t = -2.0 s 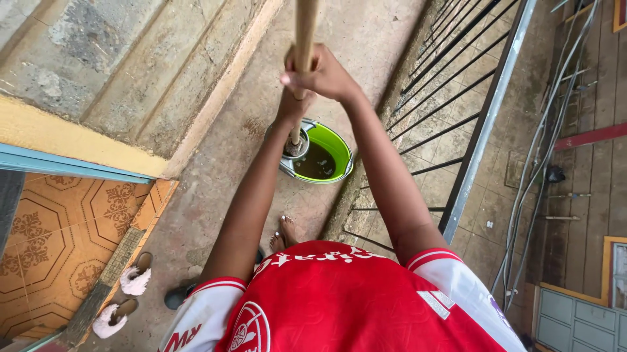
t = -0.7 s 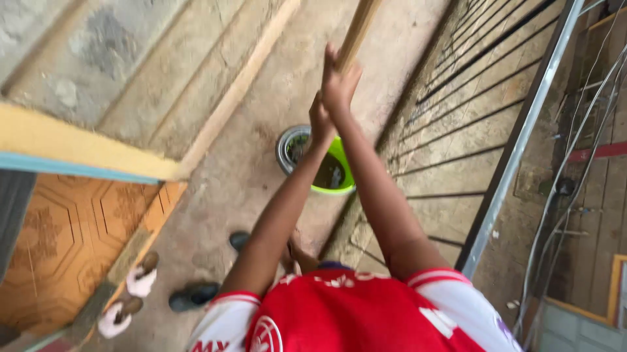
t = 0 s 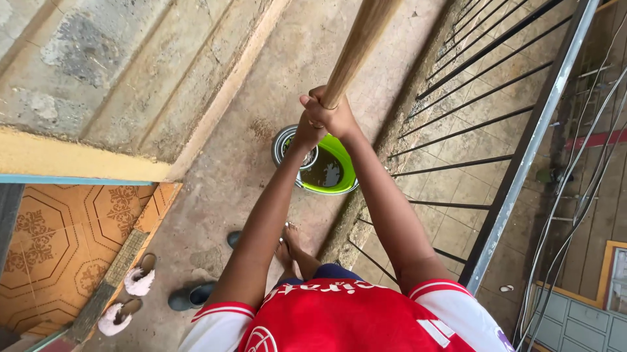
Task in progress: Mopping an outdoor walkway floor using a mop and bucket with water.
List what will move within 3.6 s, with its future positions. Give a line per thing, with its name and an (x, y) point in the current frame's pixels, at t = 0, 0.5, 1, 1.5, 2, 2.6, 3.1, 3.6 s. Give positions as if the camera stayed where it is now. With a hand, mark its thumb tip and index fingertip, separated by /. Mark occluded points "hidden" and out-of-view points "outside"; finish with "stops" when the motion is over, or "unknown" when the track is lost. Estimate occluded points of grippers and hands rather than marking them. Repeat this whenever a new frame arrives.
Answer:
wooden-handled string mop: (330, 100) (327, 109) (329, 111) (288, 91) (311, 94) (327, 100) (326, 104) (322, 103)
left hand: (333, 123)/(331, 117) (328, 113)/(328, 116) (327, 119)/(326, 124) (305, 98)/(308, 89) (320, 117)/(315, 101) (320, 118)/(317, 125) (323, 119)/(318, 120) (319, 123)/(317, 117)
right hand: (301, 101)/(321, 115) (306, 98)/(320, 117) (311, 105)/(321, 121) (261, 89)/(277, 102) (283, 88)/(305, 102) (303, 85)/(322, 102) (303, 89)/(321, 106) (299, 122)/(294, 96)

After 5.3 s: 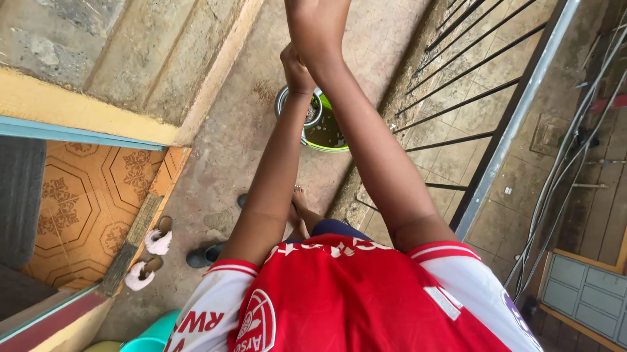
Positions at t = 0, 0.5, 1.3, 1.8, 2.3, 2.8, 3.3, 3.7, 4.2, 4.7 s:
wooden-handled string mop: (306, 70) (290, 78) (309, 73) (321, 69) (327, 61) (330, 37) (347, 19) (328, 24) (335, 16) (330, 23)
left hand: (318, 48)/(310, 56) (306, 64)/(296, 54) (322, 63)/(319, 68) (337, 67)/(332, 72) (332, 61)/(326, 67) (337, 48)/(329, 55) (359, 14)/(351, 23) (337, 49)/(330, 47) (333, 49)/(331, 58) (341, 56)/(337, 56)
right hand: outside/(305, 4) (260, 81)/(273, 65) (284, 4)/(296, 27) outside/(330, 26) (333, 5)/(336, 28) outside outside (299, 13)/(319, 22) (312, 3)/(324, 23) (316, 3)/(322, 27)

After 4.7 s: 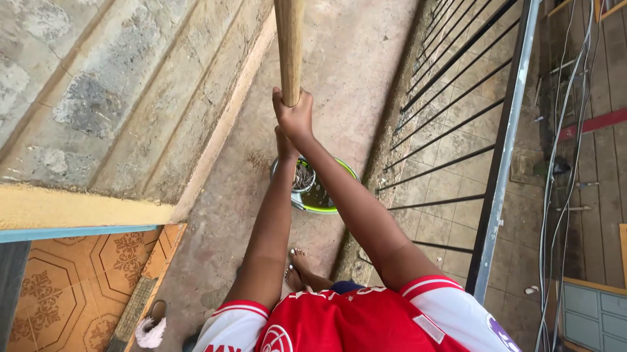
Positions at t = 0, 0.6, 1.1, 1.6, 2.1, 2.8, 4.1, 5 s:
wooden-handled string mop: (291, 100) (265, 107) (153, 261) outside (64, 323) (29, 343) (94, 301) (65, 248)
left hand: (305, 124)/(301, 124) (278, 132)/(268, 125) (195, 205)/(205, 208) (33, 253)/(39, 257) (117, 289)/(114, 286) (100, 290)/(71, 295) (124, 287)/(123, 288) (97, 234)/(89, 235)
right hand: (275, 89)/(283, 107) (230, 108)/(244, 112) outside outside (127, 312)/(125, 307) outside/(19, 349) (55, 285)/(70, 279) (59, 237)/(68, 232)

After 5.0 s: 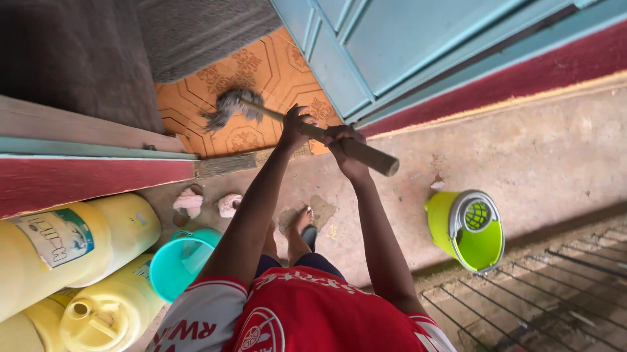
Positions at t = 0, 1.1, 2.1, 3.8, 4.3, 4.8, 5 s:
wooden-handled string mop: (306, 129) (351, 149) (401, 120) (484, 236) (573, 286) (575, 294) (573, 286)
left hand: (316, 126)/(313, 123) (331, 156)/(334, 148) (406, 139)/(406, 129) (451, 232)/(451, 219) (551, 300)/(536, 278) (582, 319)/(568, 303) (568, 310)/(559, 289)
right hand: (327, 140)/(336, 144) (445, 177)/(424, 188) (373, 132)/(374, 145) outside outside unknown

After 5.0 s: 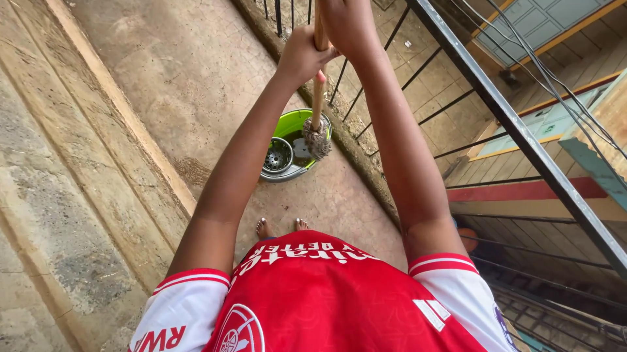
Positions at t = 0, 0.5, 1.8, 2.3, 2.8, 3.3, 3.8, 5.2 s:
wooden-handled string mop: (320, 54) (299, 90) (295, 79) (244, 79) (244, 85) (237, 111) (261, 108) (248, 69)
left hand: (346, 48)/(328, 57) (304, 101)/(302, 103) (299, 121)/(295, 115) (256, 63)/(263, 70) (187, 30)/(203, 55) (193, 69)/(206, 92) (232, 69)/(238, 91) (186, 12)/(203, 42)
right hand: outside (283, 86)/(295, 90) (267, 58)/(281, 84) (209, 75)/(217, 47) (266, 104)/(270, 87) (251, 131)/(262, 110) (275, 128)/(284, 125) (286, 89)/(287, 83)

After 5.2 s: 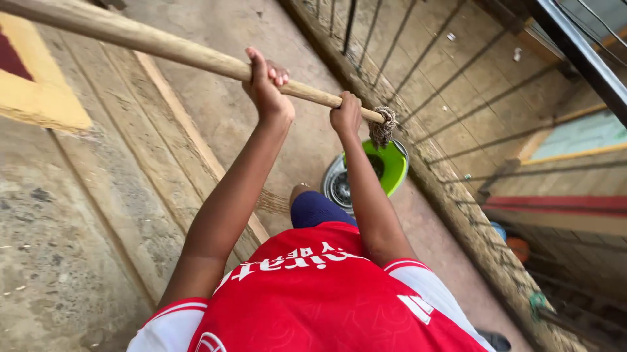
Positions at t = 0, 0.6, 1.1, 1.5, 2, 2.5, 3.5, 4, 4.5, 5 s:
wooden-handled string mop: (304, 92) (187, 78) (213, 111) (207, 78) (223, 34) (289, 60) (283, 6) (297, 49) outside (187, 53)
left hand: (249, 48)/(265, 75) (187, 55)/(198, 76) (232, 112)/(228, 109) (227, 85)/(225, 90) (261, 64)/(250, 45) (343, 86)/(333, 82) (328, 36)/(323, 31) (339, 87)/(339, 84) outside (232, 71)/(229, 66)
right hand: (338, 103)/(339, 97) (216, 66)/(216, 54) (168, 93)/(179, 73) (211, 59)/(215, 62) (259, 53)/(261, 49) (354, 108)/(363, 112) (349, 48)/(345, 52) (354, 102)/(363, 94) (277, 6)/outside (238, 85)/(244, 73)

